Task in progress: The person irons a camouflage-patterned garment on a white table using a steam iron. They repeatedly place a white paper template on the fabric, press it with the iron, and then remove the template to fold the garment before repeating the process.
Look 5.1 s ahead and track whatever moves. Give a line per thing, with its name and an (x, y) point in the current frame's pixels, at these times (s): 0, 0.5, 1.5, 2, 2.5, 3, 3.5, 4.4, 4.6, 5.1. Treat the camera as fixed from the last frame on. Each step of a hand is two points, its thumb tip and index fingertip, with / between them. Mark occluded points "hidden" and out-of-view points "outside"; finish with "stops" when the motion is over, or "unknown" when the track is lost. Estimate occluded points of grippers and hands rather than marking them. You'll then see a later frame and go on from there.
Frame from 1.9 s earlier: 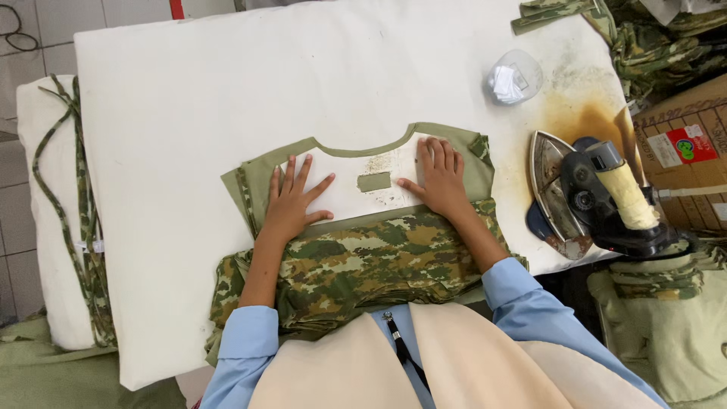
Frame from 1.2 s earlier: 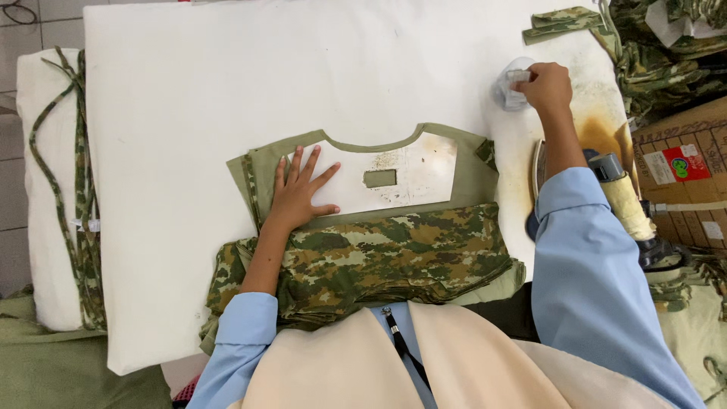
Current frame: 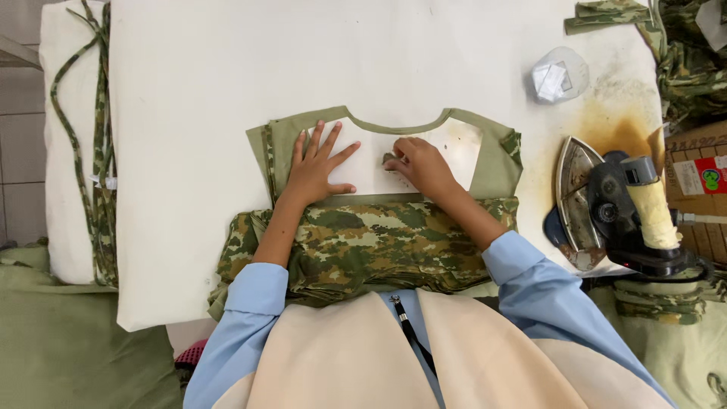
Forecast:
white paper template with cutout: (392, 159) (392, 159) (392, 159) (392, 159) (392, 159) (392, 159) (392, 159) (388, 164) (388, 161) (211, 195)
steam iron: (627, 212) (627, 212) (627, 212) (627, 212) (621, 211) (496, 162) (432, 158) (612, 212) (612, 214) (618, 216)
left hand: (358, 192)/(358, 147) (356, 192)/(357, 147) (355, 192)/(357, 146) (356, 192)/(357, 147) (354, 191)/(357, 144) (357, 192)/(358, 145) (327, 152)/(323, 123) (324, 141)/(313, 130) (311, 133)/(309, 128) (143, 247)/(120, 240)
right hand: (387, 164)/(398, 154) (409, 179)/(400, 168) (409, 180)/(401, 168) (425, 177)/(412, 164) (625, 182)/(652, 196) (489, 173)/(518, 142) (411, 177)/(426, 142) (608, 182)/(641, 192) (609, 182)/(649, 161) (445, 265)/(446, 253)

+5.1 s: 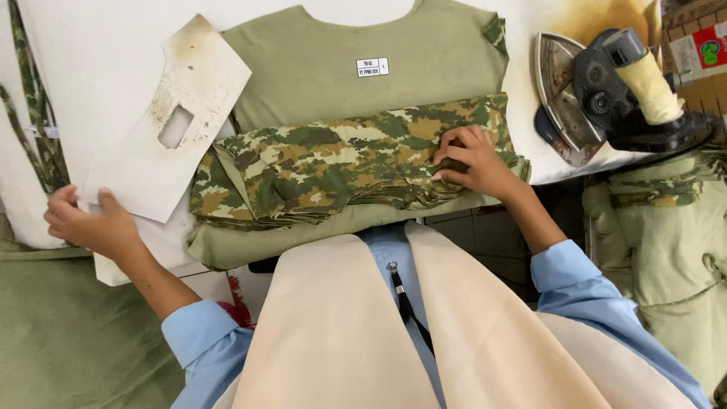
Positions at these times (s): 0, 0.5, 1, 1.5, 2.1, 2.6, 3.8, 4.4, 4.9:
white paper template with cutout: (170, 134) (169, 137) (169, 137) (169, 137) (169, 137) (169, 137) (169, 137) (87, 113) (354, 74)
camouflage shirt panel with green reverse: (358, 157) (353, 159) (358, 159) (356, 162) (367, 148) (365, 71) (357, 72) (365, 72) (365, 72)
left hand: (105, 197)/(74, 189) (428, 182)/(430, 166) (426, 162)/(421, 167) (442, 173)/(438, 161) (264, 180)/(273, 157) (239, 28)/(245, 29) (262, 34)/(245, 10) (132, 126)/(56, 116) (381, 116)/(377, 35)
right hand: (435, 177)/(434, 163) (440, 163)/(446, 165) (457, 169)/(464, 167) (457, 179)/(467, 171) (458, 169)/(466, 126) (455, 19)/(460, 2) (403, 45)/outside (458, 33)/(449, 26) (399, 71)/(414, 29)

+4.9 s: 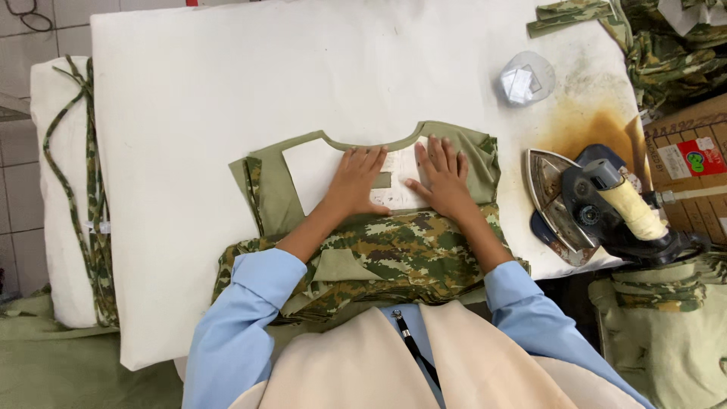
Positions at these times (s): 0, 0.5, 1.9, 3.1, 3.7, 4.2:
left hand: (389, 216)/(386, 152) (342, 224)/(322, 156) (345, 206)/(336, 161) (349, 218)/(343, 163) (348, 209)/(342, 159) (348, 209)/(341, 159)
right hand: (404, 181)/(417, 146) (410, 176)/(421, 143) (411, 177)/(431, 145) (408, 178)/(430, 150) (524, 77)/(534, 47) (522, 79)/(543, 62)

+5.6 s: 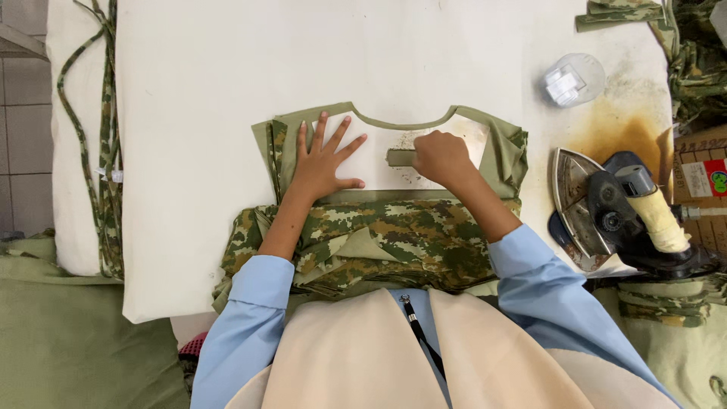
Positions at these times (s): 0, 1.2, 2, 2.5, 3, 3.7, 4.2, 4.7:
steam iron: (622, 214) (622, 214) (622, 214) (622, 214) (626, 213) (440, 156) (439, 158) (628, 206)
left hand: (366, 189)/(365, 138) (366, 189)/(364, 139) (367, 190)/(365, 139) (365, 186)/(365, 136) (367, 188)/(365, 136) (362, 173)/(350, 130) (329, 136)/(309, 113) (327, 131)/(318, 119)
right hand: (422, 154)/(428, 159) (426, 178)/(406, 166) (428, 177)/(410, 165) (558, 171)/(576, 150) (619, 188)/(645, 195) (420, 178)/(434, 144) (420, 174)/(434, 146) (622, 185)/(651, 185)

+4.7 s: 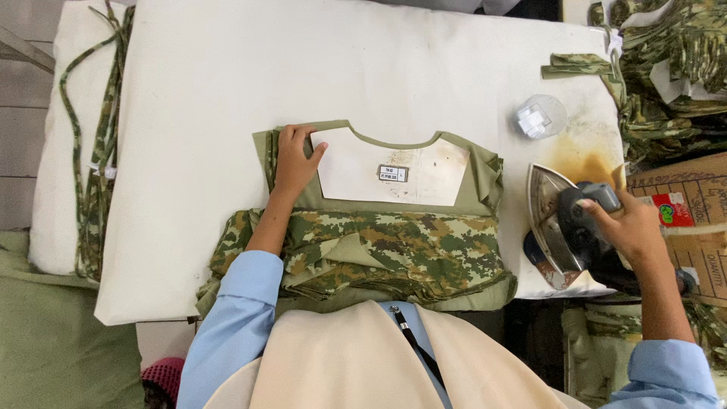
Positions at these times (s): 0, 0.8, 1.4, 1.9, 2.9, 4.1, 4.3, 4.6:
white paper template with cutout: (384, 173) (203, 199) (203, 201) (203, 201) (203, 201) (204, 193) (196, 206) (125, 167)
camouflage shirt panel with green reverse: (366, 252) (366, 252) (364, 241) (371, 238) (387, 177) stops
left hand: (324, 143)/(316, 131) (113, 239)/(107, 251) (325, 235)/(325, 232) (324, 250)/(328, 233) (343, 140)/(330, 137) (241, 173)/(197, 154) (196, 218)/(158, 207) (119, 168)/(87, 157)
right hand: (585, 205)/(608, 207) (497, 232)/(498, 230) (370, 254)/(373, 251) (451, 256)/(453, 251) (444, 130)/(454, 133) (449, 175)/(457, 153) (440, 180)/(447, 160) (458, 175)/(458, 160)

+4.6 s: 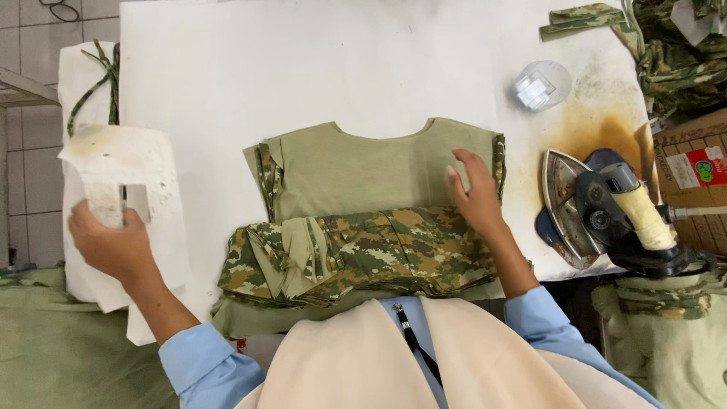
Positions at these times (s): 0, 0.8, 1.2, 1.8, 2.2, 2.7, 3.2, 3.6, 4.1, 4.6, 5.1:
white paper template with cutout: (127, 207) (379, 169) stops
small white size label: hidden hidden hidden hidden hidden hidden hidden hidden (539, 70) (391, 154) (389, 164)
left hand: (123, 208)/(90, 204) (360, 204)/(350, 143) (352, 213)/(341, 149) (356, 210)/(342, 148) (358, 198)/(343, 148) (357, 200)/(351, 151) stops
right hand: (451, 169)/(452, 151) (420, 171)/(441, 141) (421, 169)/(438, 140) (420, 171)/(439, 142) (416, 172)/(440, 140) (417, 169)/(442, 140) (550, 68)/(542, 66) (551, 75)/(548, 81) (541, 71)/(550, 74) (397, 158)/(398, 157) (403, 182)/(388, 174)

